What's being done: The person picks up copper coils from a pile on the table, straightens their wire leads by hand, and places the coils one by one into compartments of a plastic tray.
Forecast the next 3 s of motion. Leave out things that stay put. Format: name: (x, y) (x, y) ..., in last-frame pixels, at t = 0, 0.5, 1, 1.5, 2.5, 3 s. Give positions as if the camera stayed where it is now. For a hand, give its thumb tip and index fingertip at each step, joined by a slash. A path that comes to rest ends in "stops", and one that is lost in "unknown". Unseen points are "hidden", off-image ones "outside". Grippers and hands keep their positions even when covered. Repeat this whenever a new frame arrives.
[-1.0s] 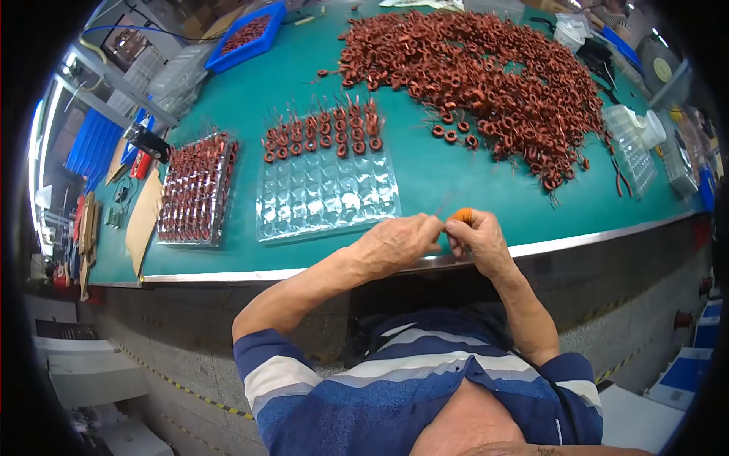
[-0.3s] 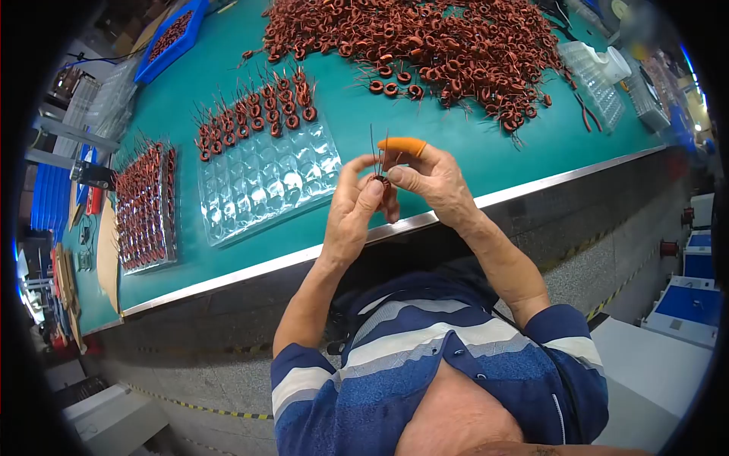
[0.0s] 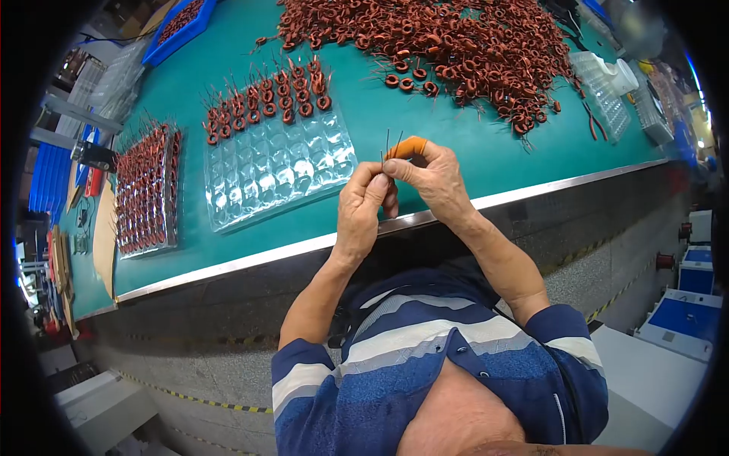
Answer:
copper wire ring coil with leads: (386, 178) (316, 126) (270, 124) stops
left hand: (382, 173)/(396, 174) (314, 181)/(306, 172) (315, 180)/(314, 174) (333, 277)/(335, 272) (236, 239)/(211, 207) (279, 256)/(283, 226)
right hand: (387, 168)/(387, 154) (303, 108)/(308, 99) (257, 111)/(260, 88) (461, 245)/(453, 240) (464, 199)/(460, 191) (433, 167)/(420, 157)

